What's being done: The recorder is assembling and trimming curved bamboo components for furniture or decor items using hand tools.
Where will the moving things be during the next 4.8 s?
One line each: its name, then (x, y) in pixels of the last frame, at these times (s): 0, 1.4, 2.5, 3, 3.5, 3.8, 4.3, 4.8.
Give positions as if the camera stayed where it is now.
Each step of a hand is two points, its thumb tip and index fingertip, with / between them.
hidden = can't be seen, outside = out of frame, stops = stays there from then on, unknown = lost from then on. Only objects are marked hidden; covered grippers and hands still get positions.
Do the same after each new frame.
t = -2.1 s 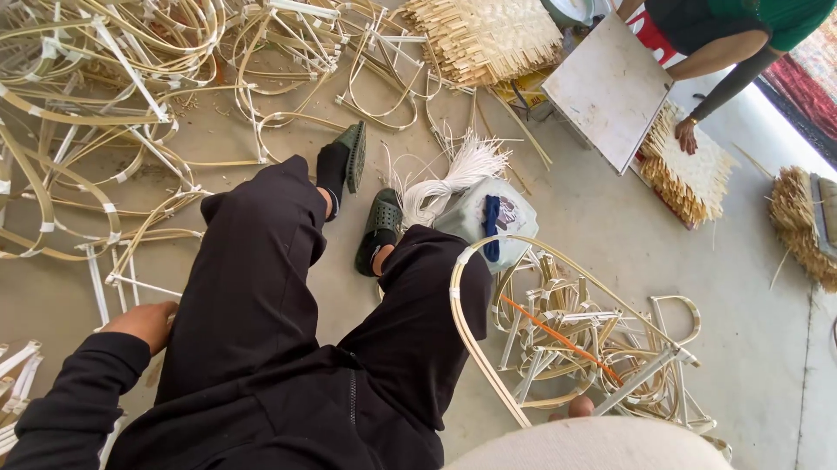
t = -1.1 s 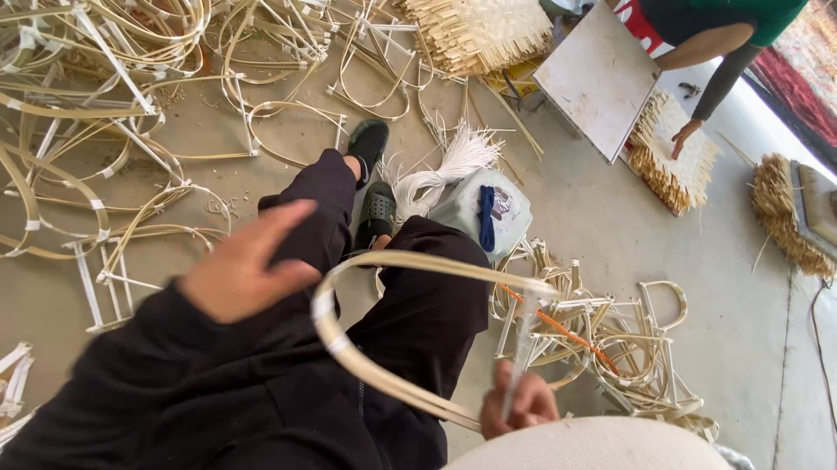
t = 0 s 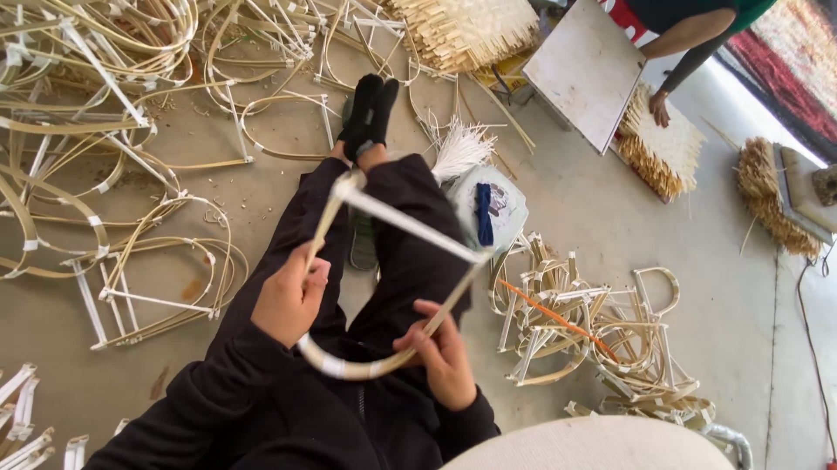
D-shaped bamboo frame with white crossbar: (386, 287) (276, 320) (359, 420) (366, 426) (362, 426) (370, 427) (282, 390) (311, 424)
red-handled pruning shears: hidden (422, 400) (398, 380) (387, 393) (396, 385) (393, 384) (402, 338) (390, 298)
left hand: (323, 269)/(319, 242) (305, 294)/(315, 266) (347, 337)/(358, 330) (347, 347)/(358, 343) (344, 343)/(354, 345) (348, 348)/(358, 350) (292, 272)/(299, 260) (338, 341)/(352, 304)
right hand: (420, 331)/(422, 303) (408, 401)/(445, 397) (406, 426)/(402, 397) (393, 440)/(397, 422) (403, 450)/(391, 369) (396, 441)/(387, 366) (382, 387)/(379, 358) (362, 350)/(363, 316)

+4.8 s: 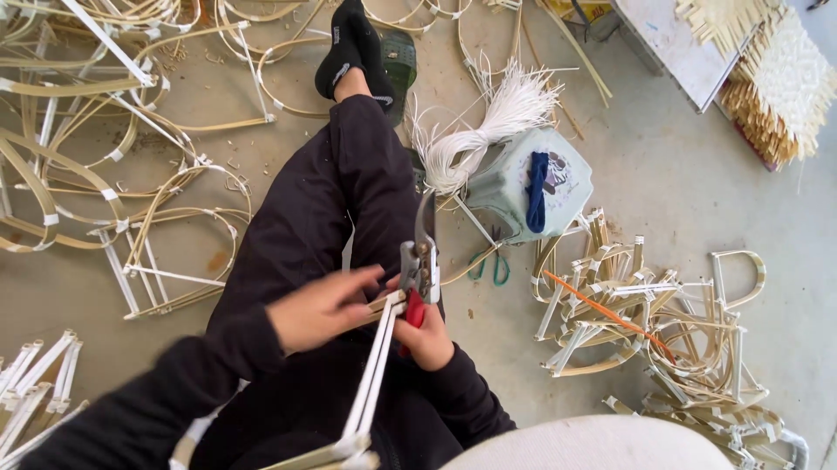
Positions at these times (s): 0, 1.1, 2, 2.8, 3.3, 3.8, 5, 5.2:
D-shaped bamboo frame with white crossbar: (333, 392) (358, 404) (369, 262) (464, 325) (350, 222) (207, 109) stops
D-shaped bamboo frame with white crossbar: hidden hidden hidden hidden hidden (559, 239) (434, 269) (453, 250)
red-handled pruning shears: (421, 268) (412, 359) (392, 306) stops
left hand: (364, 311)/(380, 273) (358, 320)/(369, 319) (328, 157)/(333, 133) (367, 300)/(385, 255) (277, 246)/(279, 211) (222, 206)/(204, 195) (396, 256)/(412, 257) (371, 245)/(382, 239)
right hand: (389, 319)/(392, 284) (425, 410)/(412, 343) (385, 374)/(380, 324) (446, 315)/(455, 286) (437, 305)/(441, 271) (522, 270)/(553, 263) (470, 404)/(441, 382) (500, 349)/(496, 311)

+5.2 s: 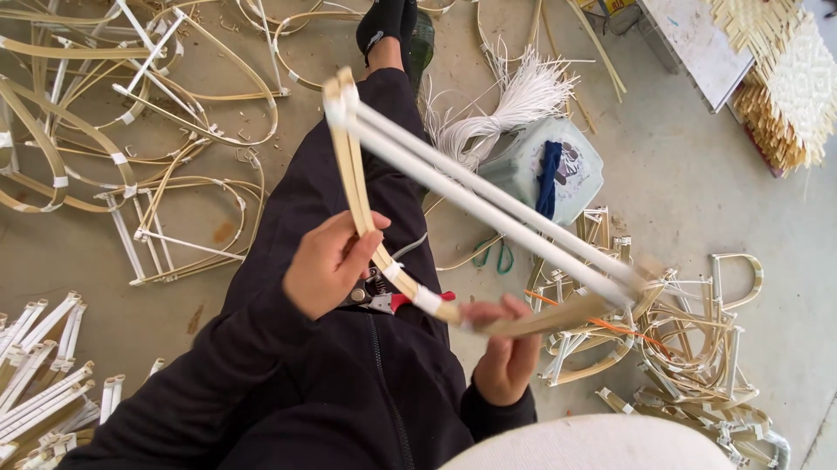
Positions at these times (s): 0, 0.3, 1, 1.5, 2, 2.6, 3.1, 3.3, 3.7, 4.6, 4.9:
D-shaped bamboo frame with white crossbar: (458, 242) (495, 311) (418, 252) (419, 202) (429, 216) (434, 231) (430, 240) (436, 243) (442, 247) (428, 214) (410, 281)
dark blue cloth: (549, 180) (549, 180) (549, 180) (533, 185) (442, 256) (446, 197) (464, 199) (398, 243) (411, 233) (368, 265) (398, 234)
left hand: (374, 233)/(385, 227) (395, 310)/(395, 278) (368, 285)/(383, 277) (367, 261)/(385, 249) (359, 278)/(382, 263) (357, 285)/(384, 268) (362, 293)/(388, 277) (364, 287)/(381, 275) (378, 285)/(398, 276) (376, 271)/(393, 266) (373, 282)/(396, 254)
right hand: (502, 343)/(498, 304) (483, 303)/(481, 274) (420, 268)/(424, 244) (513, 198)/(529, 194) (426, 273)/(440, 243) (419, 255)/(417, 233) (442, 244)/(433, 224) (448, 239)/(449, 228) (419, 251)/(426, 247) (396, 292)/(387, 284) (398, 250)/(407, 248)

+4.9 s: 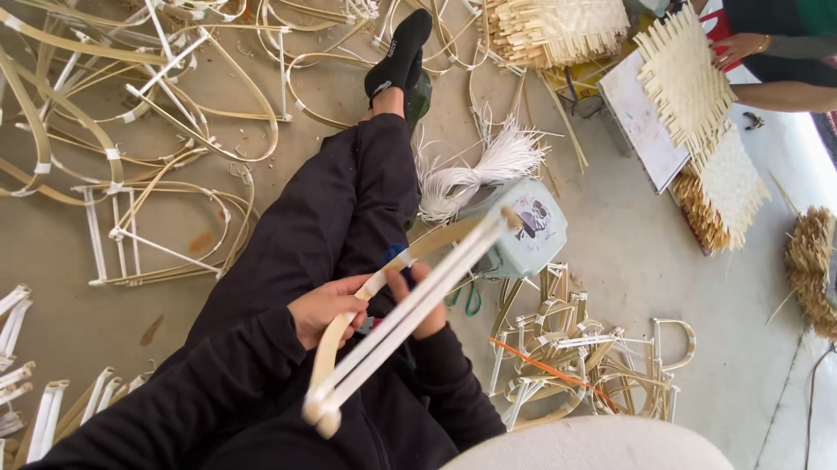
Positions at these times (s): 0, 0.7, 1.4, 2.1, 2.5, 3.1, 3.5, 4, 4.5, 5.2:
D-shaped bamboo frame with white crossbar: (399, 307) (365, 316) (445, 222) (417, 257) (419, 277) (391, 253) (385, 275) (380, 299) (269, 310) (273, 391)
red-handled pruning shears: (369, 324) (369, 324) (369, 324) (369, 324) (369, 324) (369, 324) (369, 324) (369, 324) (369, 324) (414, 319)
dark blue cloth: (398, 258) (387, 279) (411, 269) (413, 251) (478, 217) (449, 263) (449, 292) (458, 323) (538, 239) (555, 231)
left hand: (364, 304)/(388, 279) (359, 314)/(383, 289) (381, 274)/(365, 231) (353, 302)/(372, 278) (342, 321)/(371, 294) (320, 247)/(348, 262) (345, 205)/(350, 171) (350, 213)/(361, 204) (322, 250)/(336, 252) (333, 295)/(355, 286)
right hand: (390, 275)/(398, 274) (384, 305)/(383, 277) (413, 283)/(409, 276) (401, 283)/(391, 261) (442, 250)/(446, 241) (432, 272)/(424, 257) (409, 310)/(413, 285) (388, 385)/(417, 321) (507, 252)/(540, 235) (421, 348)/(428, 312)

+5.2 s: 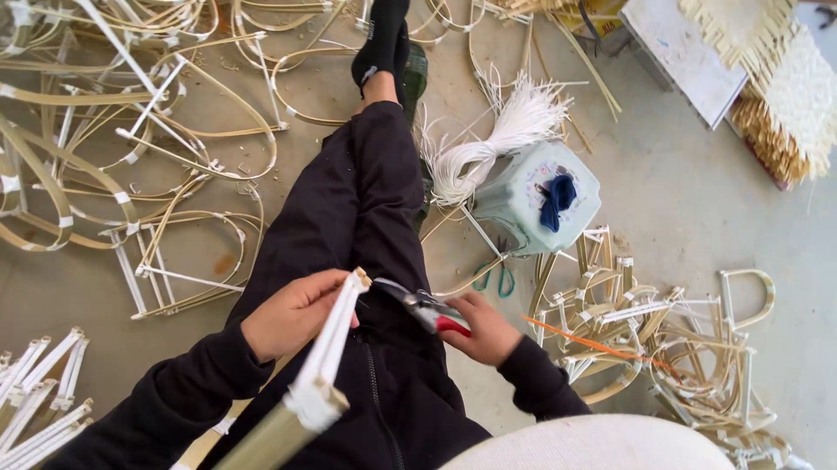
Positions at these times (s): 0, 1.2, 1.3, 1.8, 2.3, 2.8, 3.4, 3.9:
D-shaped bamboo frame with white crossbar: (294, 392) (356, 406) (348, 412) (326, 333) (357, 400) (371, 411) (374, 412) (352, 409)
red-handled pruning shears: (425, 309) (399, 348) (408, 330) (465, 270) (447, 327) (429, 359) (429, 362) (413, 355)
left hand: (341, 294)/(363, 283) (361, 314)/(375, 315) (363, 317)/(380, 315) (289, 246)/(337, 238) (370, 298)/(374, 314) (372, 306)/(372, 328) (378, 322)/(374, 345) (366, 325)/(359, 348)
right hand: (445, 336)/(448, 300) (404, 382)/(396, 348) (409, 360)/(411, 343) (418, 307)/(415, 284) (440, 392)/(427, 336) (425, 417)/(421, 336) (427, 419)/(421, 333) (415, 394)/(398, 345)

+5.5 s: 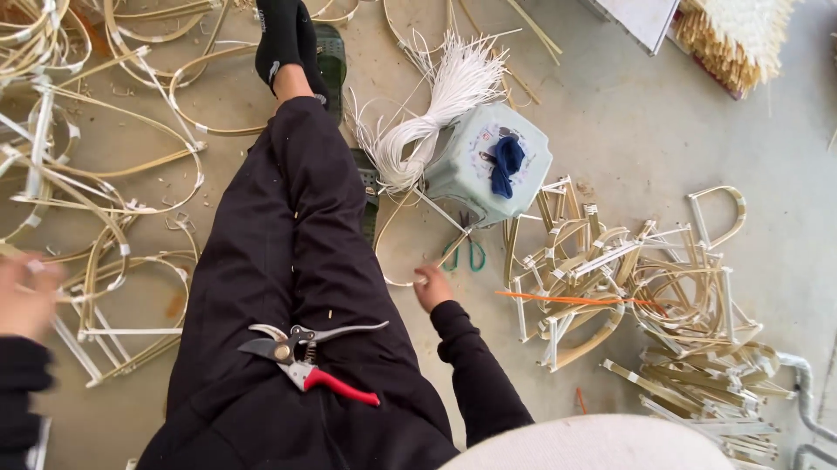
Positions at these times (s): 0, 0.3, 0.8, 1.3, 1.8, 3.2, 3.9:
D-shaped bamboo frame with white crossbar: (59, 209) (46, 219) (15, 245) stops
D-shaped bamboo frame with white crossbar: (416, 235) (416, 249) (368, 261) (261, 376) (207, 467) outside outside
red-handled pruning shears: (303, 359) (303, 359) (303, 359) (303, 359) (303, 359) (399, 364) (386, 385)
left hand: (91, 275)/(78, 269) (176, 307)/(177, 295) (323, 257)/(320, 239) (296, 265)/(306, 237) (272, 255)/(289, 239) (327, 342)/(352, 324) (340, 346)/(358, 345)
right hand: (414, 280)/(415, 267) (395, 304)/(397, 299) (393, 349)/(383, 330) (399, 381)/(399, 333) (398, 411)/(394, 370) (416, 415)/(405, 383) (406, 436)/(391, 356)

